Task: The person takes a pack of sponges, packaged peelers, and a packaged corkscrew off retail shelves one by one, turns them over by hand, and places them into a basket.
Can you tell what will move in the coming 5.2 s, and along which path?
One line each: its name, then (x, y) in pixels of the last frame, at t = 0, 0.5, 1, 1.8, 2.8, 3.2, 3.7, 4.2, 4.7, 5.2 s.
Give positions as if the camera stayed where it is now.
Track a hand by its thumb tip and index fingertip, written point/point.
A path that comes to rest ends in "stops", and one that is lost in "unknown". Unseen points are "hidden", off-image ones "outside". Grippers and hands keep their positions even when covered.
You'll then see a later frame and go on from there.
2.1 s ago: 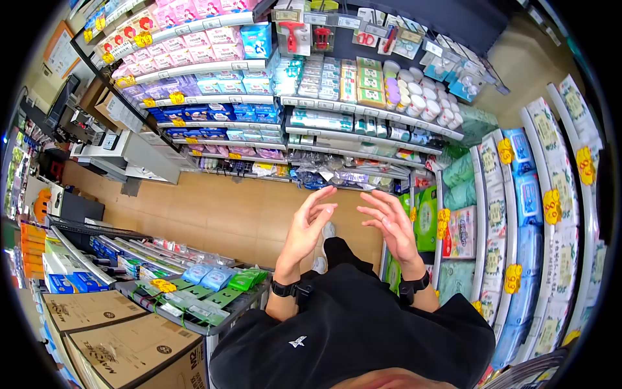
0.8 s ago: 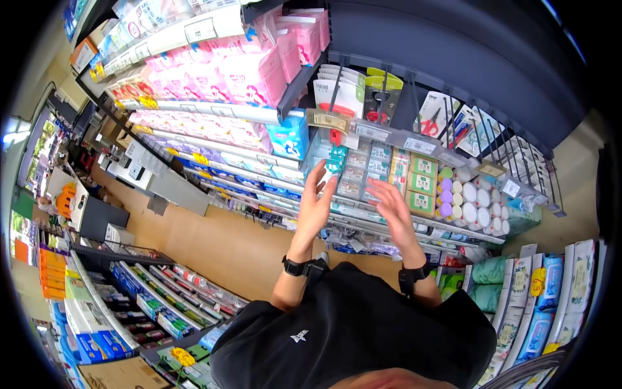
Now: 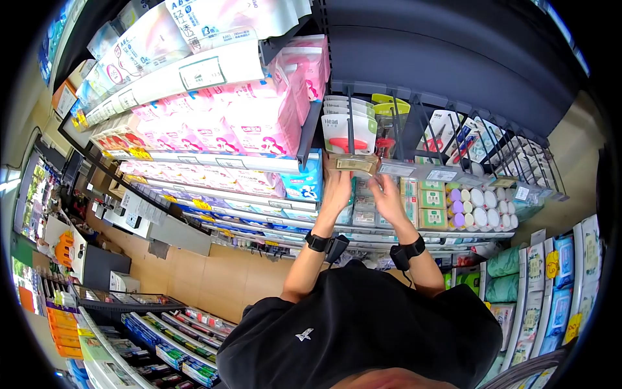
red peeler in white card packaging: (350, 145) (356, 161) (354, 185) (368, 239) (402, 311) (406, 322) (398, 326) (399, 316) stops
left hand: (348, 161)/(331, 147) (351, 178)/(335, 164) (339, 208)/(328, 189) (343, 263)/(340, 247) (376, 326)/(379, 319) (393, 344)/(395, 321) (395, 336)/(390, 319) (382, 321)/(383, 313) (379, 322)/(384, 311) (377, 324)/(383, 309)
right hand: (368, 183)/(371, 173) (382, 188)/(381, 172) (381, 218)/(383, 191) (393, 278)/(399, 252) (422, 341)/(429, 324) (411, 343)/(423, 321) (410, 336)/(408, 322) (422, 334)/(424, 321) (427, 339)/(432, 324) (425, 342)/(431, 326)

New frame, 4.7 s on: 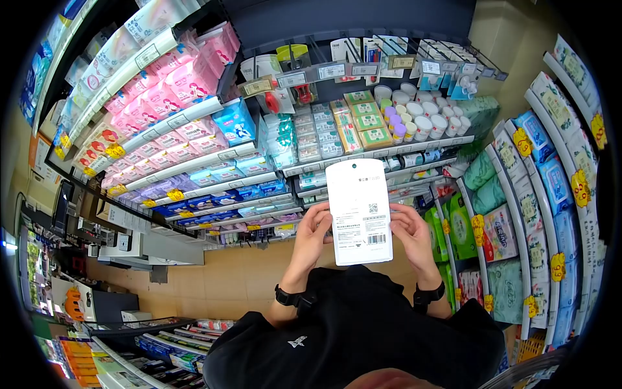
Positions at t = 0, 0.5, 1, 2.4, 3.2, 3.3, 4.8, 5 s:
red peeler in white card packaging: (360, 212) (359, 212) (359, 213) (398, 240) (505, 320) (512, 338) hidden hidden
left hand: (330, 216)/(333, 206) (328, 219)/(330, 204) (330, 221)/(330, 204) (380, 241)/(381, 235) (510, 306)/(515, 300) (520, 321)/(524, 318) unknown
right hand: (392, 224)/(390, 207) (392, 228)/(390, 210) (392, 230)/(391, 211) (425, 254)/(420, 245) (506, 342)/(506, 340) (510, 358)/(511, 356) unknown

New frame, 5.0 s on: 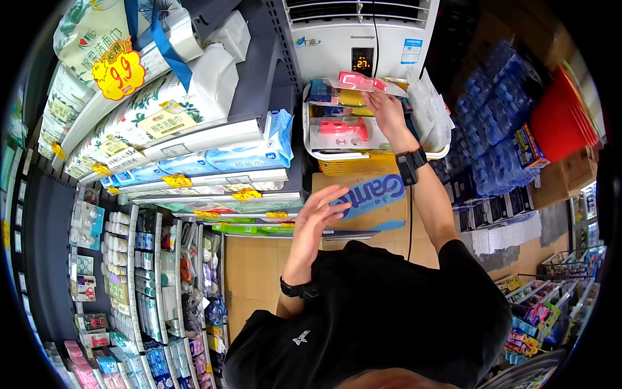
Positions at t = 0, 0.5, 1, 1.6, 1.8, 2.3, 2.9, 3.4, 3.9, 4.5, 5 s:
left hand: (327, 205)/(337, 187) (330, 198)/(337, 180) (268, 237)/(273, 214) (173, 348)/(170, 330) (166, 369)/(162, 355) (162, 381)/(160, 370) (125, 361)/(124, 354) (122, 358)/(121, 353) (105, 351)/(103, 352) (96, 343)/(98, 348) (98, 341)/(98, 344)
right hand: (377, 91)/(370, 91) (381, 144)/(368, 137) (315, 217)/(300, 192) (178, 317)/(166, 299) (162, 340)/(152, 326) (149, 353)/(142, 344) (114, 329)/(111, 325) (110, 328)/(109, 325) (103, 340)/(98, 336) stops

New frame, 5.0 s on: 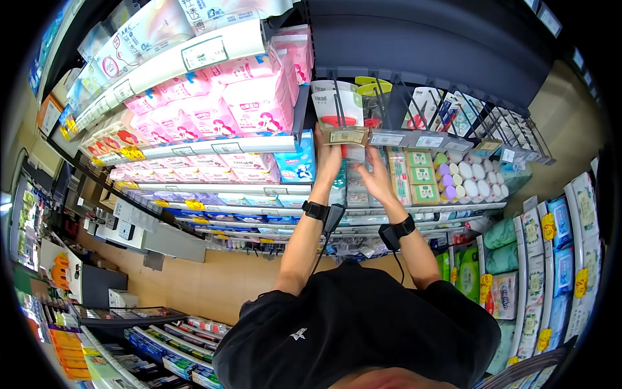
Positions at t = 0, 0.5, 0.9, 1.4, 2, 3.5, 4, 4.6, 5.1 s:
red peeler in white card packaging: (341, 123) (350, 140) (351, 160) (349, 187) (360, 213) (398, 255) (412, 274) (415, 276) (414, 281)
left hand: (340, 134)/(321, 122) (355, 160)/(330, 141) (355, 191)/(326, 166) (328, 209)/(322, 188) (332, 223)/(335, 211) (389, 263)/(382, 248) (390, 288)/(388, 274) (393, 291)/(393, 277) (392, 296)/(393, 281)
right hand: (357, 164)/(365, 142) (370, 175)/(381, 149) (377, 196)/(385, 168) (380, 229)/(383, 201) (390, 246)/(390, 226) (415, 290)/(427, 253) (439, 296)/(439, 281) (440, 299)/(442, 286) (438, 304)/(440, 291)

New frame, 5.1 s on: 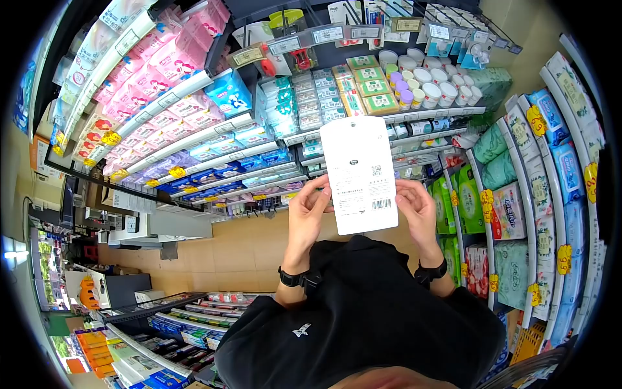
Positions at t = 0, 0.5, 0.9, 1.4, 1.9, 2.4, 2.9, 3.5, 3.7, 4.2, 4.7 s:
red peeler in white card packaging: (360, 175) (361, 197) (367, 208) (413, 219) (489, 275) (504, 342) (517, 376) (526, 376) (533, 375) (542, 366) (544, 361)
left hand: (329, 189)/(330, 175) (360, 210)/(335, 179) (375, 214)/(353, 189) (412, 220)/(398, 199) (481, 267)/(488, 255) (510, 327)/(513, 324) (522, 357)/(525, 356) (529, 361)/(533, 360) (533, 365)/(538, 361) (533, 374)/(541, 366) (533, 375)/(541, 365)
right hand: (396, 198)/(395, 182) (381, 223)/(377, 193) (389, 224)/(372, 211) (429, 237)/(420, 225) (492, 297)/(492, 290) (497, 359)/(500, 354) outside/(506, 388) outside (522, 386)/(522, 386) (536, 375)/(536, 373) (534, 373)/(534, 368)

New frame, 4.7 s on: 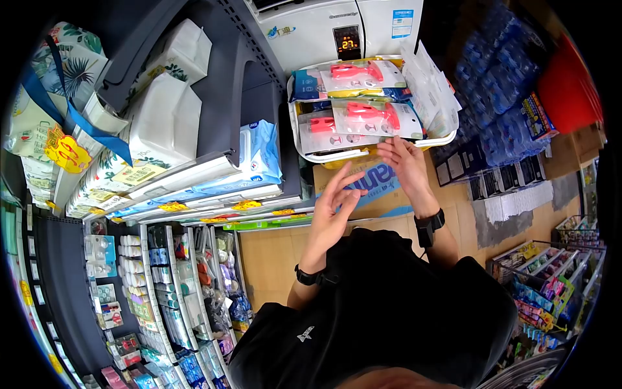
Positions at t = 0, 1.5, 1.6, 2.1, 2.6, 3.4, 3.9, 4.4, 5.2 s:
left hand: (357, 192)/(349, 163) (190, 375)/(184, 369) (190, 378)/(185, 373) (174, 374)/(171, 370) (158, 367)/(156, 365) (138, 370)/(137, 371) (130, 364)/(132, 368) (131, 364)/(132, 366) (136, 369)/(138, 373)
right hand: (398, 137)/(387, 141) (176, 354)/(174, 342) (175, 360)/(174, 349) (153, 350)/(156, 345) (135, 341)/(141, 342) (131, 358)/(131, 358) (130, 361)/(126, 355) (133, 359)/(128, 355) (135, 364)/(129, 358)

